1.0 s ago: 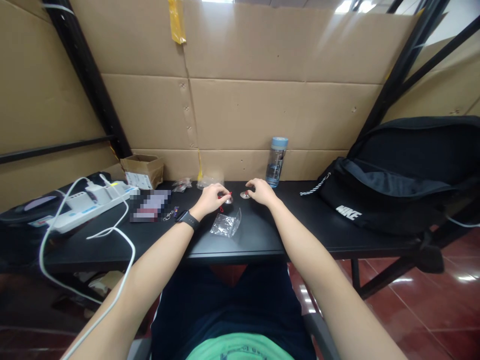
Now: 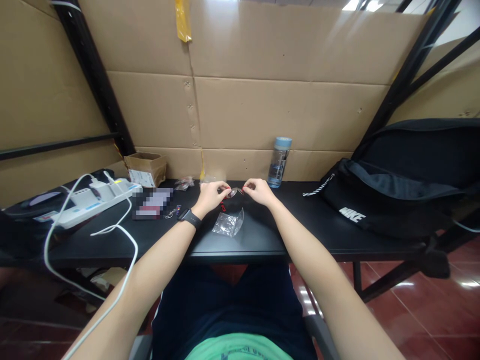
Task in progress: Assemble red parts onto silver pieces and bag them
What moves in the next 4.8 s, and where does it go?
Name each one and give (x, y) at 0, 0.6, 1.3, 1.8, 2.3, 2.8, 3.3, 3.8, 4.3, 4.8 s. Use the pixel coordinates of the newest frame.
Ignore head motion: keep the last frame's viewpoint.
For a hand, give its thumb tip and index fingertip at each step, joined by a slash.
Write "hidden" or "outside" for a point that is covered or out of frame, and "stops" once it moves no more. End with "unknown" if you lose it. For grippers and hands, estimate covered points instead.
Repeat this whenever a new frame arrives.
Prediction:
clear plastic bag: (228, 224) (228, 224) (228, 224) (232, 228) (222, 222) (217, 218) (217, 219) (217, 214) (214, 214) (217, 220)
silver disc with red part: (232, 193) (234, 200) (235, 199) (238, 196) (243, 200) (239, 213) (234, 215) (233, 217) (226, 218) hidden
silver disc with red part: (239, 191) (237, 200) (236, 199) (239, 196) (245, 200) (241, 213) (236, 215) (234, 217) (227, 218) hidden
left hand: (232, 190)/(231, 191) (234, 199)/(233, 200) (233, 200)/(232, 200) (240, 228)/(244, 223) (239, 242)/(239, 229) (237, 240)/(234, 227) (237, 241)/(235, 227) (235, 238)/(233, 225) (235, 239)/(232, 224) (234, 240)/(235, 228)
right hand: (245, 189)/(244, 191) (240, 200)/(238, 199) (233, 208)/(233, 196) (232, 205)/(236, 195) (243, 212)/(238, 198) (244, 224)/(235, 213) (237, 228)/(231, 216) (239, 224)/(231, 216) (231, 222)/(231, 214) (223, 217)/(227, 211)

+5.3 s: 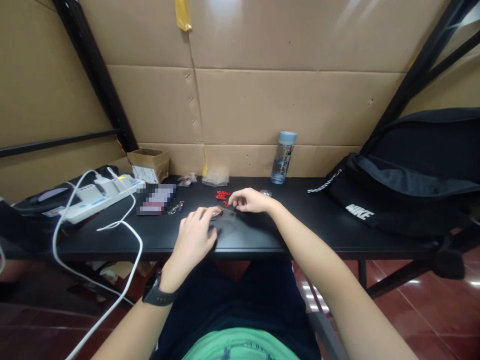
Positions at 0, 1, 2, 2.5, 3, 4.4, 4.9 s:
left hand: (213, 228)/(220, 214) (207, 206)/(208, 207) (209, 211)/(206, 214) (205, 206)/(201, 207) (206, 211)/(209, 208) (216, 219)/(217, 218) (216, 226)/(214, 216)
right hand: (236, 212)/(229, 207) (222, 215)/(222, 213) (225, 208)/(225, 192) (223, 203)/(233, 197) (225, 208)/(221, 203) (230, 221)/(222, 216) (220, 222)/(213, 217)

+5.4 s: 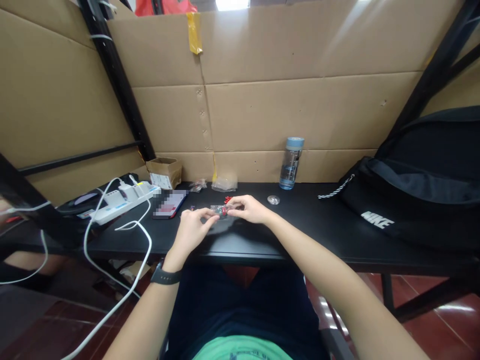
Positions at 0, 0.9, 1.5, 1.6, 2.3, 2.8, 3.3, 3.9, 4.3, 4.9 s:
clear plastic bag: (217, 211) (200, 182) (197, 186) stops
clear plastic bag: hidden hidden (231, 183) (230, 184) (260, 200) (253, 207) stops
round silver disc: (273, 199) hidden hidden hidden (273, 199) (273, 199) (273, 199) (257, 186) (251, 189) (250, 190)
small red part: hidden hidden hidden hidden hidden (233, 204) (241, 195) (249, 188) (248, 190) (249, 192)
left hand: (219, 216)/(217, 218) (204, 182)/(200, 184) (232, 190)/(236, 184) (230, 188)/(233, 182) (259, 205)/(267, 198) (233, 209)/(237, 207) (239, 196)/(238, 196) (247, 188)/(249, 186) (248, 190)/(248, 188) (250, 191)/(249, 191)
right hand: (229, 214)/(226, 210) (248, 199)/(245, 199) (261, 193)/(259, 193) (261, 194)/(259, 193) (275, 205)/(271, 195) (271, 204)/(272, 198) (275, 204)/(276, 199) (260, 192)/(256, 179) (254, 197)/(251, 183) (253, 199)/(249, 185)

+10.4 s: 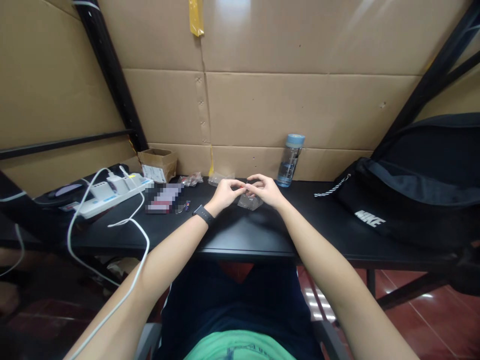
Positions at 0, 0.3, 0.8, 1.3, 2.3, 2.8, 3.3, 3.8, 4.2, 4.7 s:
clear plastic bag: (250, 202) (250, 202) (250, 202) (250, 202) (250, 202) (250, 202) (249, 190) (250, 187) (246, 188) (246, 188)
round silver disc: (248, 186) (247, 185) (246, 185) (243, 187) (241, 185) (272, 182) (284, 207) stops
round silver disc: hidden hidden hidden hidden hidden (271, 196) (271, 196) (270, 196) (269, 197) (260, 186)
small red part: hidden (244, 187) (244, 188) (244, 188) (246, 185) (276, 183) (284, 204) stops
left hand: (247, 188)/(247, 189) (245, 187)/(246, 186) (243, 187)/(243, 188) (246, 194)/(250, 178) (244, 192)/(245, 178) (239, 200)/(246, 192) (248, 200)/(251, 196) (243, 198)/(250, 194) (221, 198)/(226, 196) (228, 201)/(228, 202)
right hand: (246, 187)/(247, 181) (246, 190)/(249, 179) (244, 196)/(247, 180) (247, 185)/(251, 183) (251, 187)/(251, 188) (277, 182)/(279, 184) (281, 201)/(286, 203) (270, 201)/(267, 194) (272, 200)/(268, 193) (262, 196)/(258, 185)

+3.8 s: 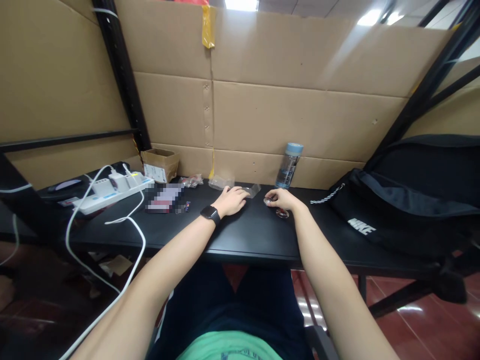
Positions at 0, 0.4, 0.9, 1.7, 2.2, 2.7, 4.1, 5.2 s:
round silver disc: (269, 201) (268, 201) (261, 191) (252, 190) (249, 190) (247, 189) stops
small red part: hidden (226, 201) (229, 199) (243, 189) stops
left hand: (243, 201)/(250, 197) (222, 200)/(226, 199) (227, 204)/(228, 205) (243, 189)/(243, 190) (246, 192)/(246, 191) (245, 192)/(246, 191) stops
right hand: (269, 206)/(266, 199) (270, 205)/(267, 198) (261, 200)/(258, 189) (254, 195)/(251, 183) (251, 197)/(249, 184) (247, 198)/(248, 184) (246, 193)/(247, 187) (244, 196)/(248, 188)

